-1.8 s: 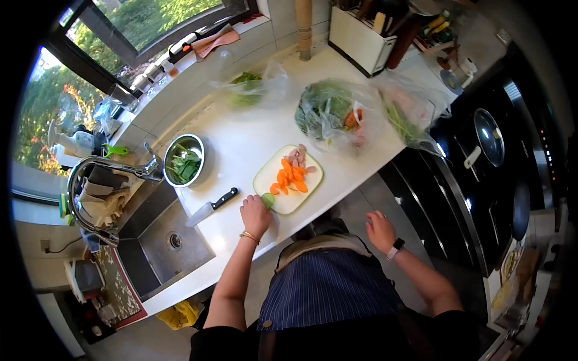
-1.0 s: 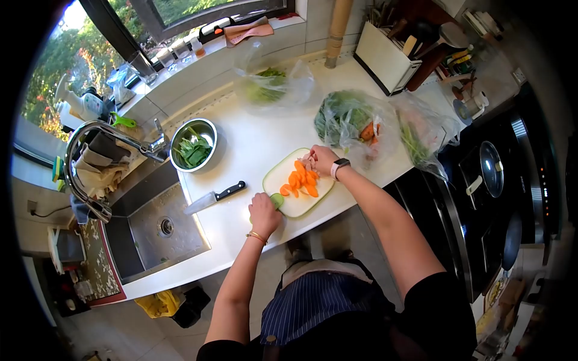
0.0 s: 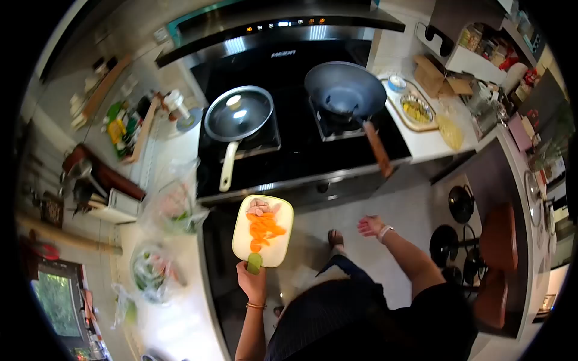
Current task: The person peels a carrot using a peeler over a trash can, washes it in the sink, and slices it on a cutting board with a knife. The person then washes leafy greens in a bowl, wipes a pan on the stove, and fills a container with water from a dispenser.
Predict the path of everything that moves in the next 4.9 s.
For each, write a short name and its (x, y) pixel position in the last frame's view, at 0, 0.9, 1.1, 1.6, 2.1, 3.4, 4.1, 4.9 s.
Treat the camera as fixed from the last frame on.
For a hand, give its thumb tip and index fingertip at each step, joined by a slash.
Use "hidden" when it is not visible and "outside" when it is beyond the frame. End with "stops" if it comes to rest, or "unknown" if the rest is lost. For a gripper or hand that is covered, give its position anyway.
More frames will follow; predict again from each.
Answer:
white cutting board with green handle: (263, 232) (301, 161) (305, 163) (302, 168) (303, 164) stops
left hand: (260, 266)/(248, 263) (310, 186)/(298, 185) (317, 189)/(304, 189) (304, 254)/(298, 258) (323, 184)/(317, 183) (377, 148)/(379, 154) (378, 177)/(382, 174) outside
right hand: (362, 217)/(359, 225) (357, 180)/(355, 183) (346, 180)/(344, 188) (290, 132)/(291, 124) (293, 135)/(290, 132) (346, 41)/(344, 30) (386, 130)/(389, 119) (310, 351)/(314, 337)

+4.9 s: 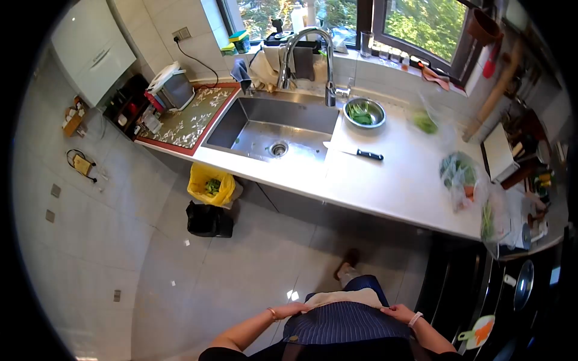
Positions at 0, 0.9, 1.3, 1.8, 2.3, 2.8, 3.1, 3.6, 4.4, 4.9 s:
green striped sponge cloth with yellow back: hidden (288, 35) (285, 23) (255, 121) (445, 280) outside hidden (499, 346) (494, 359) outside
left hand: (307, 309)/(308, 313) (285, 39)/(282, 37) (278, 16)/(280, 19) (258, 122)/(256, 121) (432, 286)/(436, 280) outside outside outside stops
right hand: (381, 310)/(387, 316) (380, 258)/(375, 264) (327, 275)/(325, 281) (312, 287)/(311, 292) (388, 347)/(381, 338) outside unknown

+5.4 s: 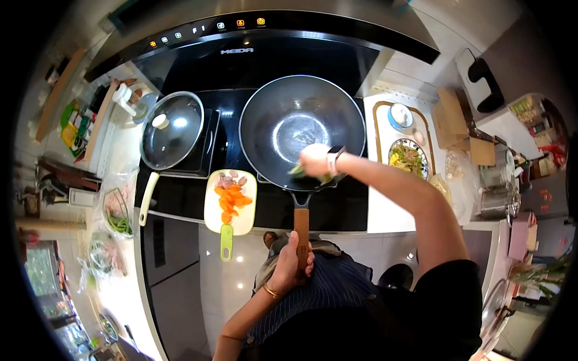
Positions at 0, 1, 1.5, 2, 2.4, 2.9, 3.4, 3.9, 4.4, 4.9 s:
green striped sponge cloth with yellow back: (305, 171) (353, 202) stops
left hand: (292, 232)/(310, 249) (265, 267)/(267, 265) (273, 276)/(272, 276) (278, 282)/(280, 285) (272, 313)/(273, 315) (266, 305)/(267, 305) (273, 313)/(272, 313) (265, 302)/(266, 303) (271, 306)/(272, 308) (269, 307)/(269, 308)
right hand: (309, 169)/(314, 168) (347, 262)/(354, 256) (356, 289)/(355, 291) (377, 260)/(378, 267) (391, 259)/(391, 265) (363, 261)/(365, 261) (371, 265)/(373, 265) (367, 265)/(369, 266) (369, 262)/(370, 266) (414, 186)/(408, 187)

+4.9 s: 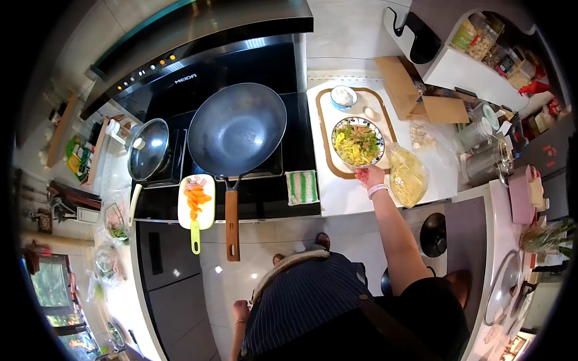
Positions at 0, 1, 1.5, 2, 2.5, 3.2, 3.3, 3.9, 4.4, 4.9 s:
green striped sponge cloth with yellow back: (302, 187) (302, 187) (302, 187) (302, 187) (302, 187) (229, 124) (211, 116) (251, 145) (293, 185) (297, 185)
left hand: (245, 301)/(246, 303) (254, 294)/(253, 297) (260, 301)/(260, 304) (256, 305)/(259, 307) (286, 335)/(288, 335) (213, 236)/(233, 229) (217, 234)/(234, 228) (225, 232)/(238, 230) (219, 232)/(238, 228) (242, 286)/(249, 285)
right hand: (369, 162)/(363, 164) (344, 256)/(353, 260) (354, 249)/(347, 259) (274, 194)/(276, 201) (291, 131)/(290, 128) (235, 125)/(233, 117) (218, 113)/(217, 110) (262, 146)/(257, 138) (296, 184)/(310, 173) (349, 242)/(352, 232)

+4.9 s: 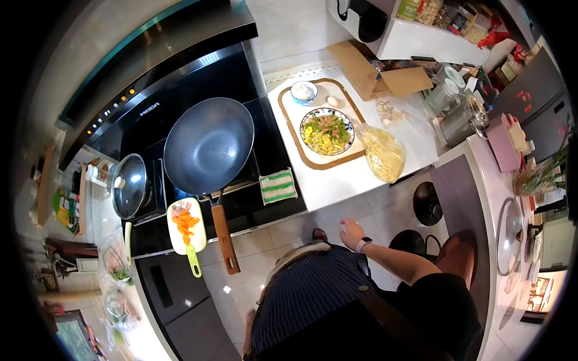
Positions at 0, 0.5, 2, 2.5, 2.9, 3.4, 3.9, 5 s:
clear plastic bag of noodles: (384, 153) (384, 153) (380, 156) (386, 153) (389, 137) (380, 144) stops
left hand: (251, 298)/(257, 296) (246, 293)/(249, 292) (263, 310)/(262, 310) (263, 304)/(265, 303) (268, 308)/(266, 308) (266, 302)/(264, 300) (264, 303)/(266, 305) (276, 320)/(276, 320)
right hand: (341, 230)/(342, 220) (356, 233)/(361, 226) (396, 139)/(398, 134) (386, 121)/(387, 121) (411, 108)/(410, 111) (340, 210)/(335, 206) (304, 301)/(295, 306) (292, 312)/(290, 309)

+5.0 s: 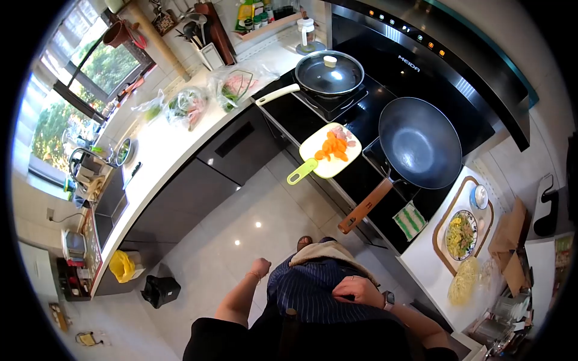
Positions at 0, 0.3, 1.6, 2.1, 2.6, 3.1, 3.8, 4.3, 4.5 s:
stainless steel bowl: (124, 152) (124, 152) (124, 152) (127, 147) (145, 157) stops
bunch of loose leafy greens: (122, 154) (122, 154) (122, 154) (126, 149) (142, 161) (145, 158) (141, 163) (135, 150) (139, 150)
left hand: (267, 268)/(266, 268) (269, 265)/(268, 266) (131, 176)/(134, 176) (128, 159)/(129, 158) (139, 163)/(142, 160) (148, 160)/(149, 153) (145, 168)/(146, 168) (139, 153)/(142, 153) (140, 150)/(144, 150)
right hand: (334, 300)/(336, 296) (332, 300)/(332, 295) (149, 172)/(151, 172) (142, 153)/(143, 152) (153, 160)/(147, 153) (153, 162)/(154, 155) (147, 168)/(150, 170) (144, 150)/(143, 151) (149, 146)/(150, 148)

